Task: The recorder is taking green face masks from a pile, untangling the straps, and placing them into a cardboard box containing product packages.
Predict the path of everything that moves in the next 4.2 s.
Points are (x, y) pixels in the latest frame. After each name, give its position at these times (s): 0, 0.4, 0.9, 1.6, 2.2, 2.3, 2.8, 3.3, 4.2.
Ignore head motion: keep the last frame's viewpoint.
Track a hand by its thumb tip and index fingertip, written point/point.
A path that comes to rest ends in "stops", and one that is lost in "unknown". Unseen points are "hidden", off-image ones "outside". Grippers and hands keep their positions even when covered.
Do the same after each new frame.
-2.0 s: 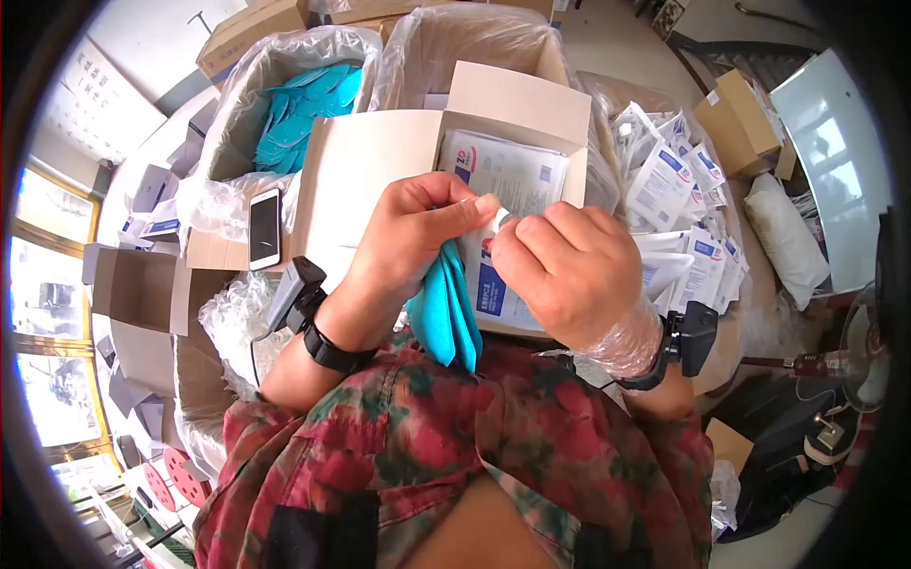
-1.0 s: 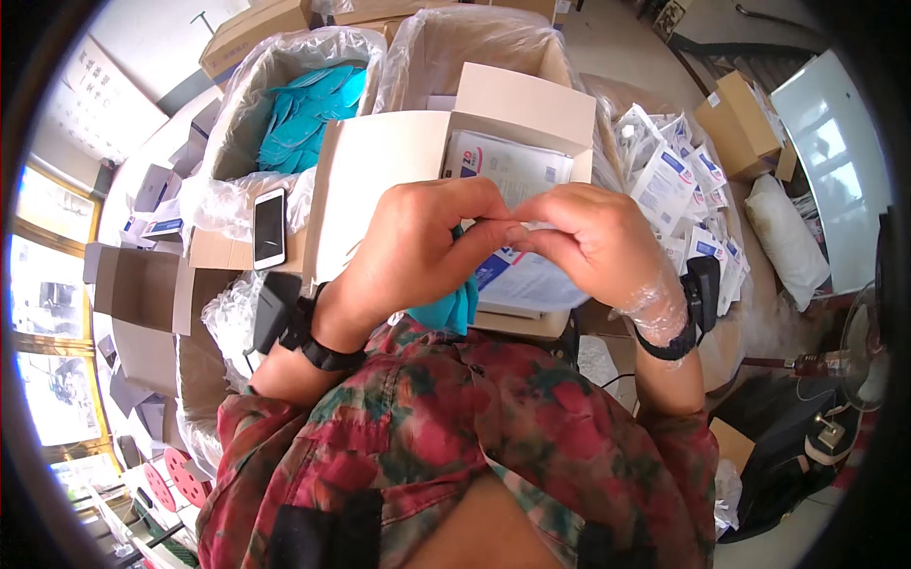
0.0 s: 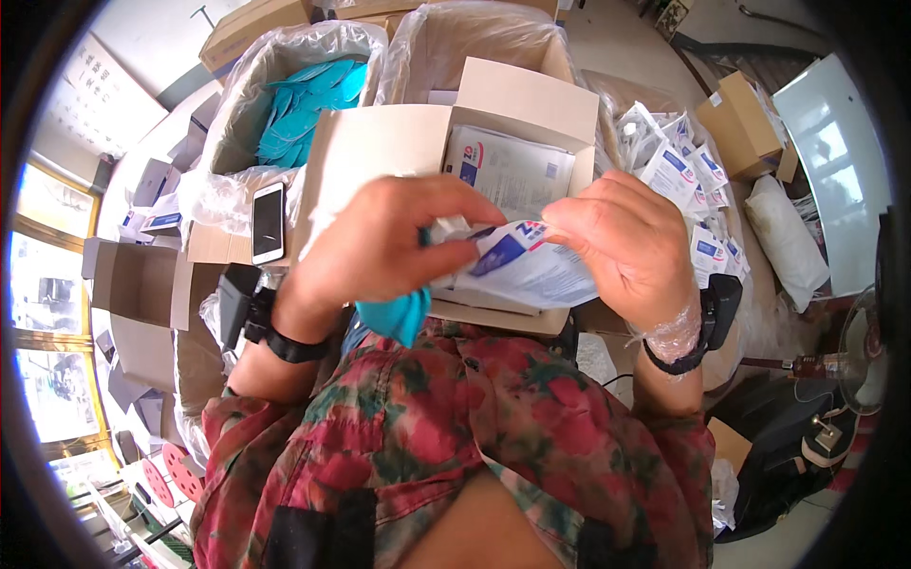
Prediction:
stack of teal face masks: (396, 313) (407, 319) (417, 321) (395, 266) (424, 270) (435, 271) (409, 280) (395, 252) (422, 178)
white printed mask pouch: (524, 266) (558, 296) (524, 264) (744, 204) (704, 210) stops
pair of folded teal masks: (516, 240) (492, 240) (464, 239) (454, 169) (489, 178) (502, 176) (515, 181) (491, 146) hidden
left hand: (466, 252)/(488, 216) (478, 277)/(508, 212) (467, 260)/(484, 226) (400, 163)/(385, 158) (454, 177)/(433, 171) (472, 183)/(449, 173) (458, 181)/(452, 179) (414, 133)/(422, 131) (375, 60)/(393, 104)
right hand: (561, 236)/(563, 219) (556, 222)/(544, 200) (521, 260)/(523, 213) (746, 251)/(740, 246) (687, 218)/(687, 217) (675, 216)/(670, 210) (566, 185)/(577, 159) (583, 248)/(594, 232) (444, 241)/(440, 142)

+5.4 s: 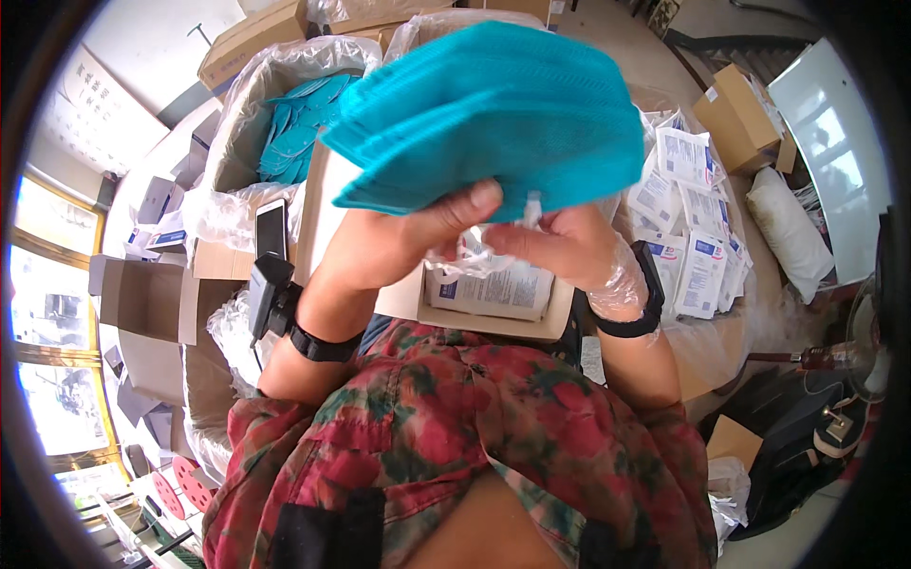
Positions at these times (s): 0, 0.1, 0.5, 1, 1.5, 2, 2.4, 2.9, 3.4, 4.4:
stack of teal face masks: (491, 121) (413, 87) (307, 98) (401, 336) (476, 339) (485, 352) (494, 362) (453, 361) (382, 344) (417, 310)
left hand: (492, 187)/(481, 174) (405, 138)/(415, 141) (252, 148)/(371, 92) (378, 316)/(424, 272) (406, 318)/(432, 289) (414, 332)/(441, 298) (419, 343)/(447, 305) (409, 363)/(430, 287) (362, 332)/(358, 282) (381, 290)/(389, 241)
right hand: (498, 244)/(491, 156) (513, 213)/(501, 172) (506, 260)/(494, 252) (506, 274)/(494, 250) (497, 264)/(483, 236) (504, 281)/(496, 264) (508, 287)/(501, 269) (547, 342)/(568, 319) (636, 405)/(655, 383) (583, 231)/(567, 247)

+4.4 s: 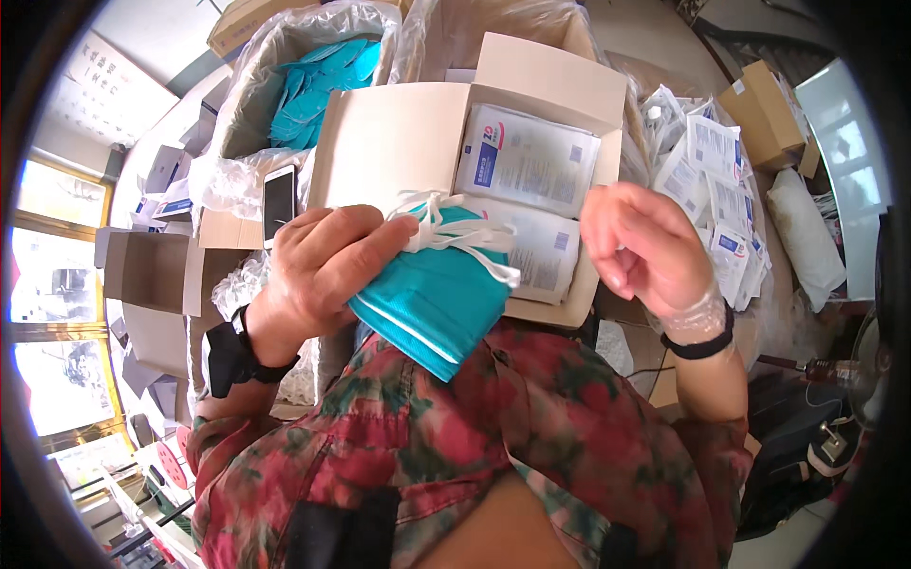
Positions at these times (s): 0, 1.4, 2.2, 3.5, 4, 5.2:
stack of teal face masks: (434, 296) (482, 355) (488, 364) (496, 332) (408, 315) (362, 217)
left hand: (395, 271)/(407, 218) (433, 311)/(471, 285) (441, 316)/(479, 283) (439, 304)/(476, 242) (374, 296)/(379, 245) (330, 216)/(331, 173)
right hand: (625, 221)/(606, 238) (528, 266)/(523, 269) (528, 269)/(530, 263) (548, 281)/(544, 266) (681, 373)/(683, 360) (631, 308)/(640, 304)

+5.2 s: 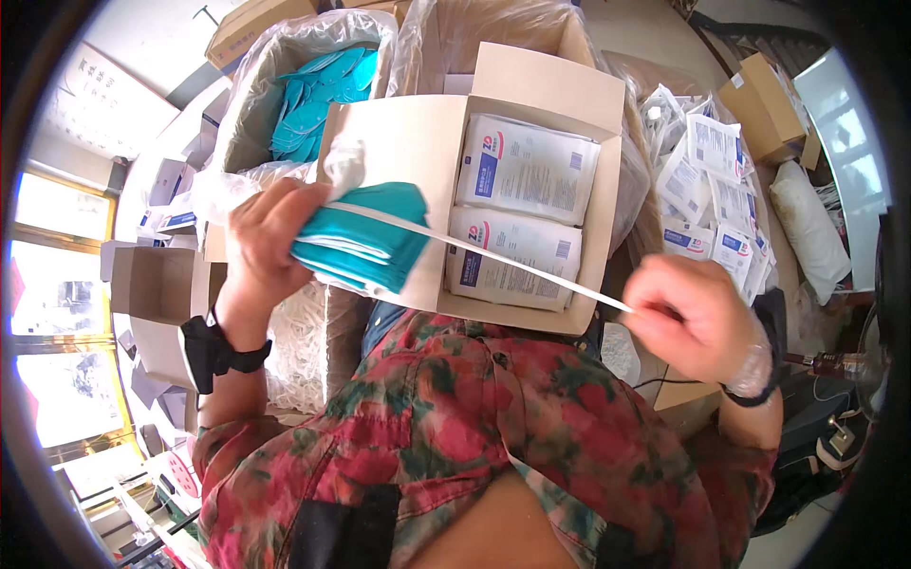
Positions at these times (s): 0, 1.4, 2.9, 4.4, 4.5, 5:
stack of teal face masks: (364, 238) (342, 74) (324, 221) (374, 73) (391, 75) (389, 81)
left hand: (334, 233)/(333, 191) (290, 95)/(359, 47) (273, 230)/(259, 195) (287, 52)/(383, 26) (285, 56)/(385, 25) (239, 117)/(345, 46)
right hand: (631, 321)/(641, 317) (485, 267)/(439, 282) (703, 369)/(708, 380) (474, 283)/(446, 310) (478, 269)/(450, 296) (477, 309)/(465, 327)

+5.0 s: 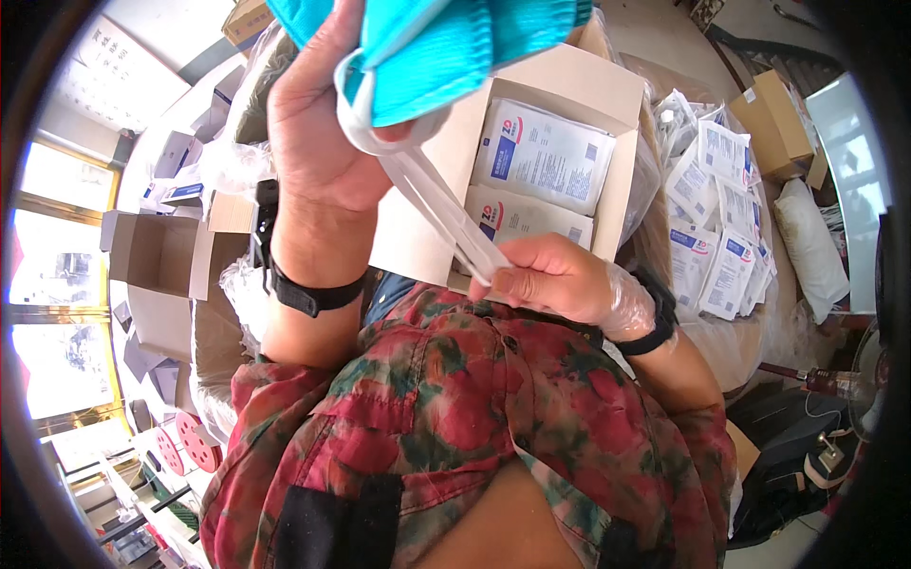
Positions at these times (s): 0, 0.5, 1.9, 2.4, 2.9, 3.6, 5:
stack of teal face masks: (434, 46) (507, 309) (427, 144) (512, 212) (559, 166) (599, 105) (539, 153)
left hand: (283, 60)/(397, 8) (461, 273)/(487, 217) (414, 154)/(403, 113) (491, 214)/(490, 172) (498, 189)/(500, 109) (520, 205)/(586, 174) (480, 174)/(503, 139)
right hand: (495, 279)/(480, 300) (602, 251)/(596, 287) (638, 368)/(630, 366) (644, 265)/(657, 202) (610, 203)/(605, 138) (638, 106)/(614, 65) (543, 229)/(547, 208)

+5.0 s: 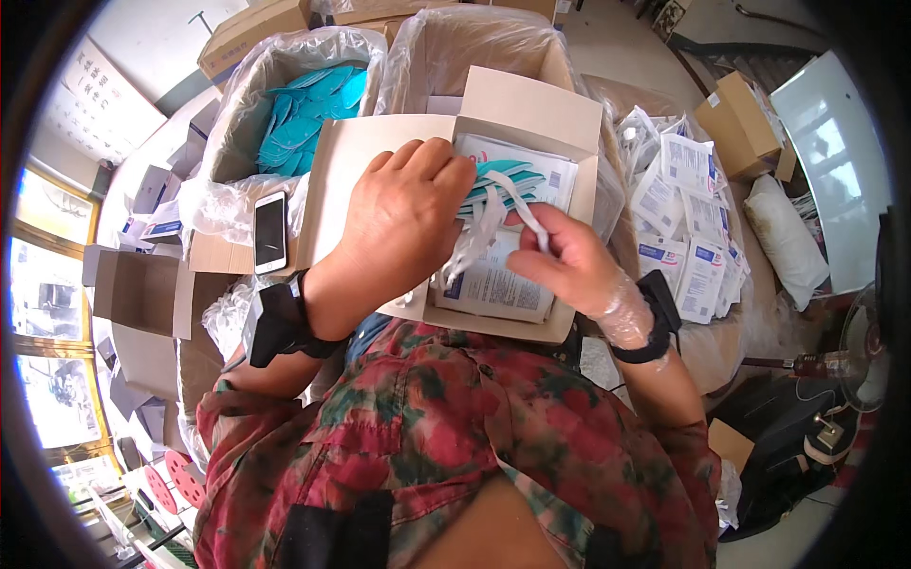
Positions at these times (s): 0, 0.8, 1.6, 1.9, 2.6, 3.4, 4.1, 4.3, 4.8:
stack of teal face masks: (498, 189) (490, 196) (494, 195) (513, 265) (495, 369) (353, 177) (457, 149) (469, 156) (497, 272)
bunch of white elastic straps: (510, 206) (534, 215) (532, 283) (530, 227) (556, 432) (626, 288) (508, 276) (510, 250) (528, 317)
left hand: (444, 213)/(463, 178) (443, 220)/(456, 191) (449, 216)/(458, 184) (486, 272)/(493, 234) (434, 412)/(415, 404) (318, 227)/(298, 206) (410, 194)/(404, 168) (423, 201)/(418, 174) (449, 328)/(459, 299)
right hand: (507, 260)/(510, 239) (536, 230)/(523, 224) (528, 302)/(510, 309) (537, 247)/(538, 227) (582, 440)/(612, 429) (628, 287)/(621, 278) (490, 245)/(479, 232) (505, 272)/(491, 258) (547, 326)/(566, 326)

